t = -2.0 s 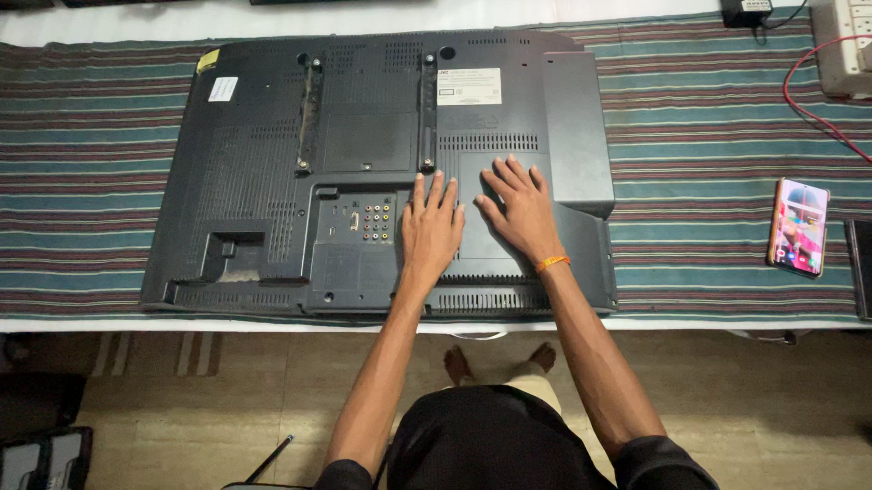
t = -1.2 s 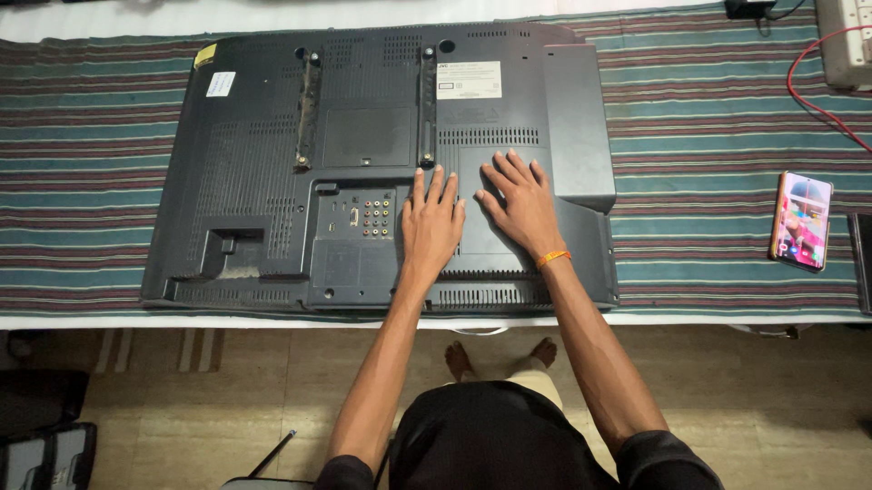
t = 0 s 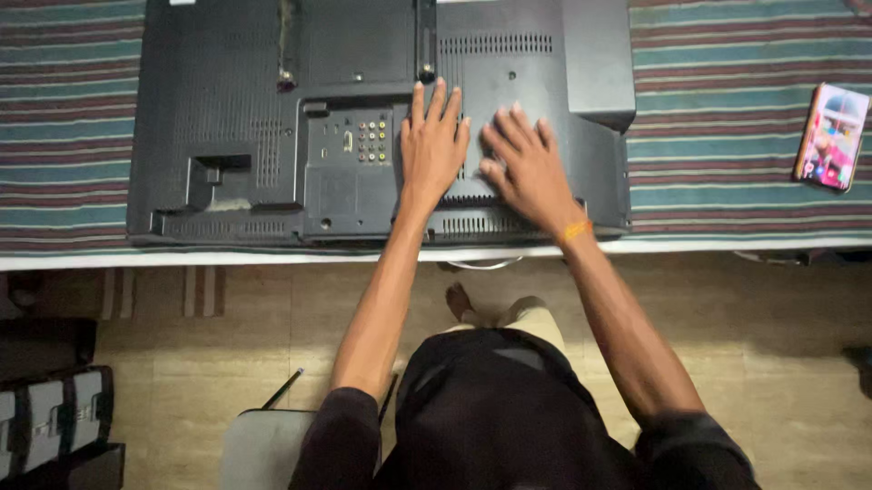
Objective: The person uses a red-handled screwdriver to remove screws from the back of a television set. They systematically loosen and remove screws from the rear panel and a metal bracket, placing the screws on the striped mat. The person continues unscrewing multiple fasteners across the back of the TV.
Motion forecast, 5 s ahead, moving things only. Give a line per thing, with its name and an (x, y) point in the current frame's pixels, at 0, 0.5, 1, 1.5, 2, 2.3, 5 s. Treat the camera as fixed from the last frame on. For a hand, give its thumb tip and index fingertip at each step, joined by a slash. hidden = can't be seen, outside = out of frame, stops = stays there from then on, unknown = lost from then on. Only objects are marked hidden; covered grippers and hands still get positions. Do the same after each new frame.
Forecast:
red-handled screwdriver: hidden hidden (538, 336) (511, 386) (506, 386) (496, 379) outside
wooden drawer with pink lining: (482, 263) (481, 253) (487, 291) (486, 318) (468, 329) (465, 316) hidden
left hand: (467, 121)/(456, 89) (458, 197)/(451, 174) (448, 327)/(436, 316) (448, 399)/(442, 391) (432, 395)/(428, 382) (424, 373)/(421, 359) (469, 6)/outside
right hand: (486, 171)/(488, 133) (449, 299)/(460, 282) (479, 345)/(479, 337) (535, 371)/(543, 371) (507, 392)/(511, 385) (509, 389)/(504, 373) unknown

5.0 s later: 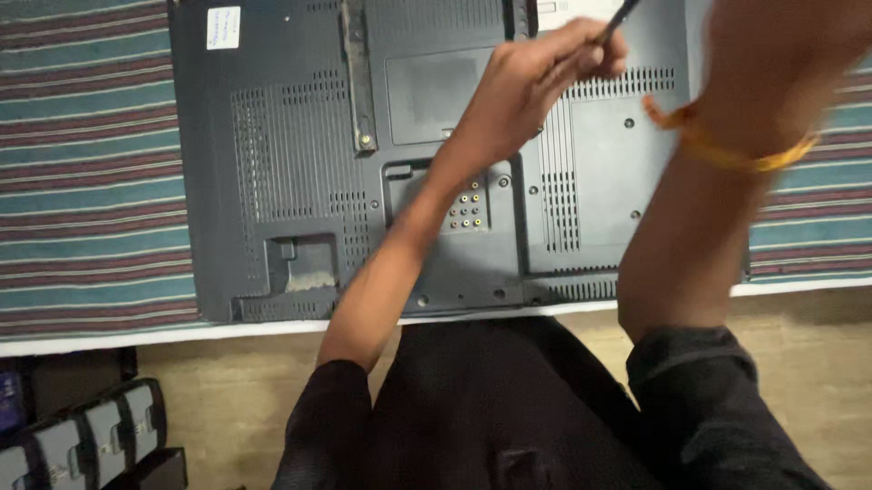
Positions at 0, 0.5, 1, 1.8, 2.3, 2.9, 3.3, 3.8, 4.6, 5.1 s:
red-handled screwdriver: (628, 7) (622, 2) outside outside outside outside outside outside outside outside
left hand: (599, 59)/(622, 43) (616, 56)/(605, 50) (610, 52)/(626, 25) (590, 67)/(601, 52) (598, 60)/(616, 39) (587, 64)/(586, 55) (595, 57)/(607, 37) (589, 56)/(601, 48) (586, 70)/(589, 55) (572, 71)/(585, 60)

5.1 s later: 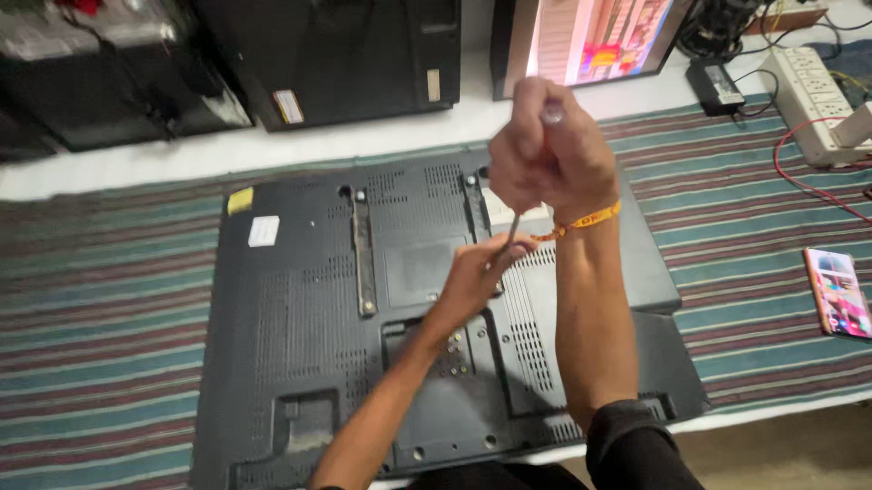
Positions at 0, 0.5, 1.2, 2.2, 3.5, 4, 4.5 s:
red-handled screwdriver: (518, 215) (512, 209) (524, 204) (506, 188) (525, 74) (510, 77) (498, 77)
left hand: (520, 250)/(528, 243) (519, 242)/(525, 239) (522, 245)/(529, 235) (516, 235)/(500, 231) (462, 235)/(467, 240) (476, 165)/(468, 154) (489, 148)/(492, 138)
right hand: (537, 102)/(522, 125) (531, 94)/(525, 140) (580, 58)/(526, 105) (500, 176)/(506, 139) (550, 47)/(555, 42) (521, 40)/(521, 50) outside/(501, 2)

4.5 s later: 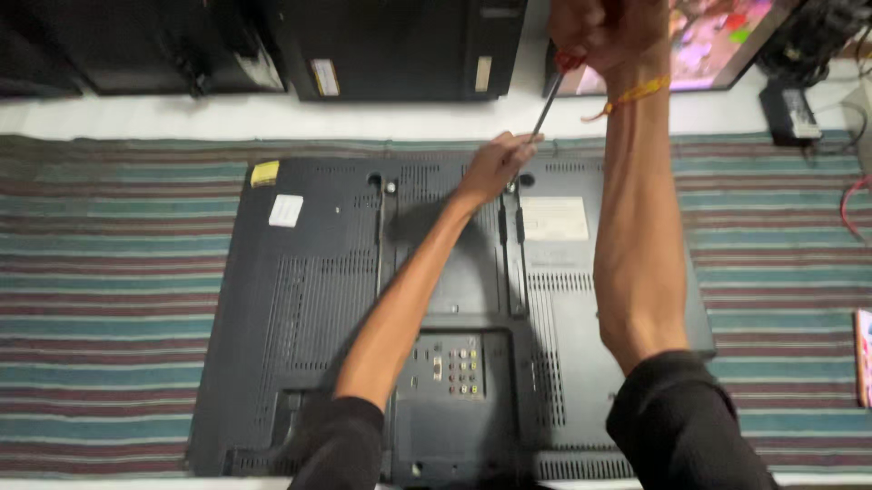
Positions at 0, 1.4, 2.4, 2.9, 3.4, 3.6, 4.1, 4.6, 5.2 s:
red-handled screwdriver: (559, 79) (554, 104) (551, 81) (553, 79) (554, 69) (558, 69) (574, 57) (594, 87) (427, 86)
metal screw with washer: hidden (512, 188) (511, 185) (512, 185) (512, 185) (512, 185) (513, 171) (359, 219) (167, 280)
left hand: (532, 152)/(536, 141) (523, 153)/(518, 144) (514, 196)/(509, 176) (517, 191)/(508, 179) (520, 190)/(511, 177) (521, 191)/(511, 177) (519, 179)/(522, 168) (210, 225)/(199, 226) (326, 183)/(320, 171)
right hand: outside (539, 108)/(540, 100) (535, 100)/(542, 89) (536, 90)/(541, 75) (542, 79)/(553, 70) (541, 86)/(545, 67) (570, 48)/(566, 35) (603, 66)/(606, 50) (422, 76)/(424, 67)

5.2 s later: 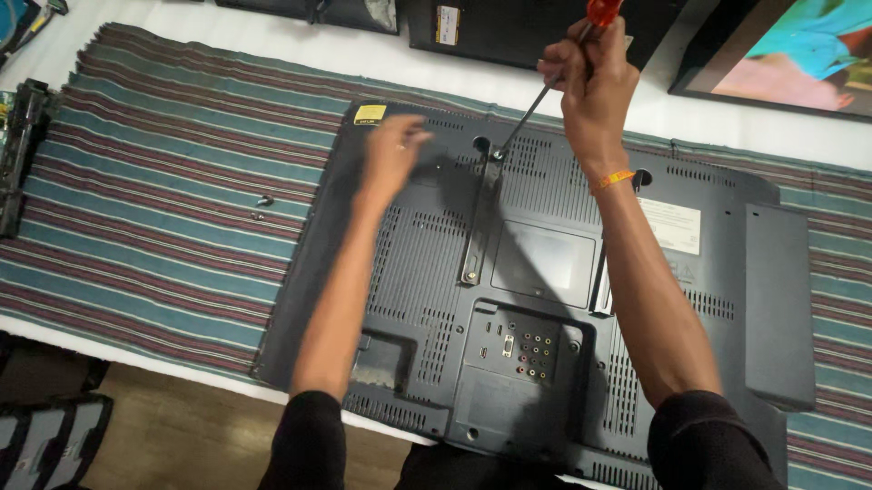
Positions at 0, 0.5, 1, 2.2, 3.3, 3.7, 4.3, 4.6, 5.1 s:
red-handled screwdriver: (572, 52) (550, 51) (547, 48) (525, 41) (528, 45) (527, 24) (552, 24) (543, 30) (540, 23)
left hand: (421, 136)/(418, 122) (510, 139)/(512, 133) (509, 135)/(510, 131) (506, 143)/(508, 137) (527, 88)/(519, 92) (527, 89)/(527, 90) (529, 98)/(529, 99) (527, 101)/(524, 99) (526, 93)/(528, 96)
right hand: (570, 40)/(577, 30) (545, 36)/(550, 31) (539, 35)/(547, 27) outside (514, 24)/outside outside outside outside outside

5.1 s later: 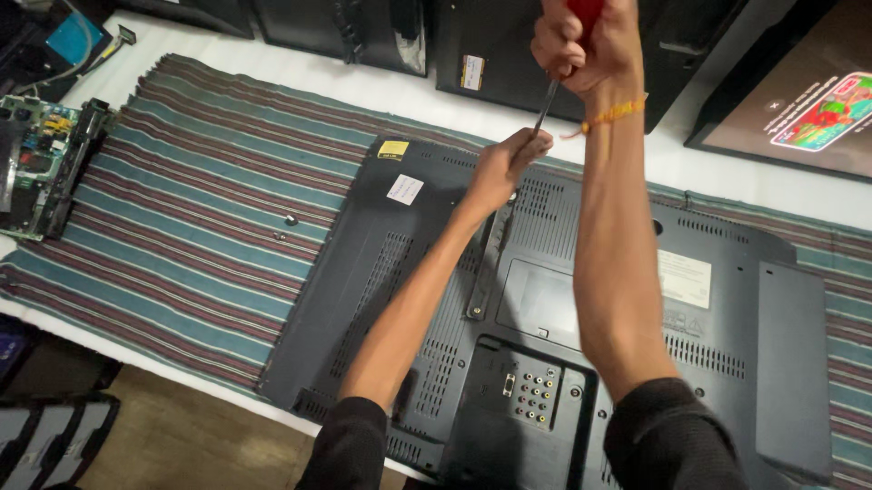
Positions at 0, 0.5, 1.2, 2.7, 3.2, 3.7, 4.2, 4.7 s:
left hand: (542, 139)/(545, 142) (543, 144)/(538, 148) (542, 142)/(549, 139) (553, 139)/(533, 143) (549, 129)/(550, 128) (546, 140)/(547, 137) (547, 135)/(554, 127) (547, 140)/(548, 130)
right hand: outside/(573, 26) outside/(574, 30) outside/(549, 27) (588, 52)/(599, 33) (618, 8)/(595, 19) outside/(585, 14) (593, 3)/(578, 65) outside/(580, 58)

